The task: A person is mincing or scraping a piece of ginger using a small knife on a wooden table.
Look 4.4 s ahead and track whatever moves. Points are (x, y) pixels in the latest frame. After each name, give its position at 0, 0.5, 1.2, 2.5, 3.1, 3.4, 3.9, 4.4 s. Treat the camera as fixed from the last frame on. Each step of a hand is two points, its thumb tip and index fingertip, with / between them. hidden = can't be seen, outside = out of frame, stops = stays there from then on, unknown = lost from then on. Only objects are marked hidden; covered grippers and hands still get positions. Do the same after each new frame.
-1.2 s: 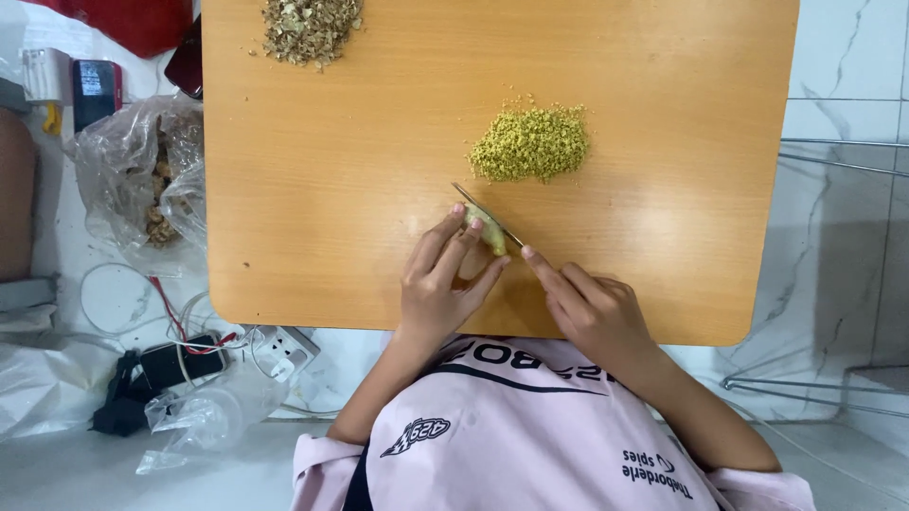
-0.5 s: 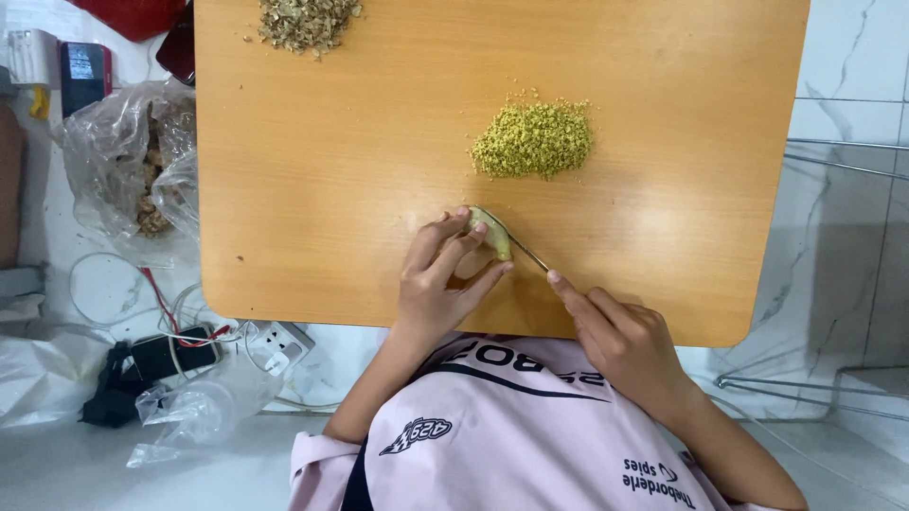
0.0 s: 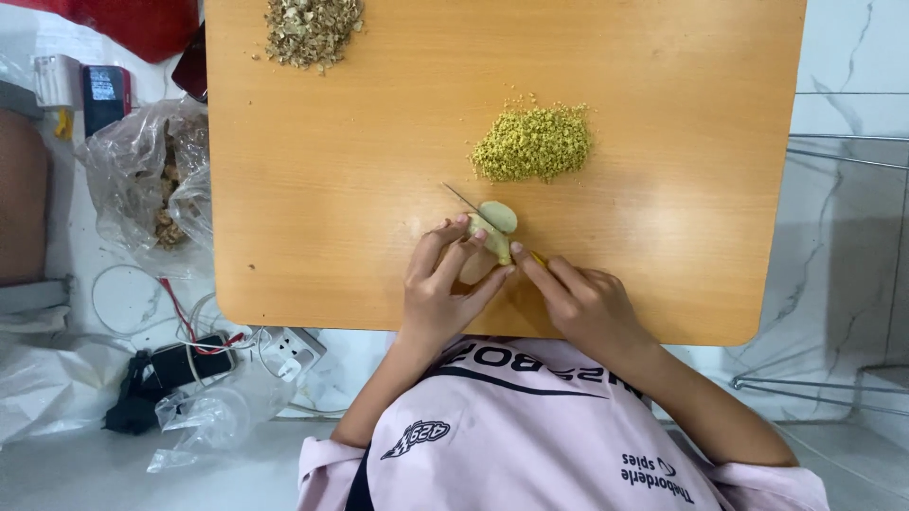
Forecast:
small knife with yellow handle: (500, 231) (534, 269) (508, 251) (500, 276) (485, 240) (501, 219) (477, 205) (462, 223)
peeled ginger chunk: (491, 238) (484, 242) (459, 255) (432, 253) (434, 256) (452, 266) (470, 273) (472, 281)
left hand: (507, 261)/(482, 238) (499, 265)/(476, 238) (474, 282)/(444, 249) (457, 268)/(417, 244) (461, 275)/(419, 240) (490, 300)/(442, 247) (494, 310)/(471, 264) (493, 319)/(471, 267)
right hand: (547, 269)/(520, 254) (575, 312)/(552, 290) (531, 290)/(525, 265) (534, 308)/(529, 282) (514, 273)/(514, 248) (523, 255)/(529, 226) (497, 231)/(511, 211) (495, 243)/(501, 216)

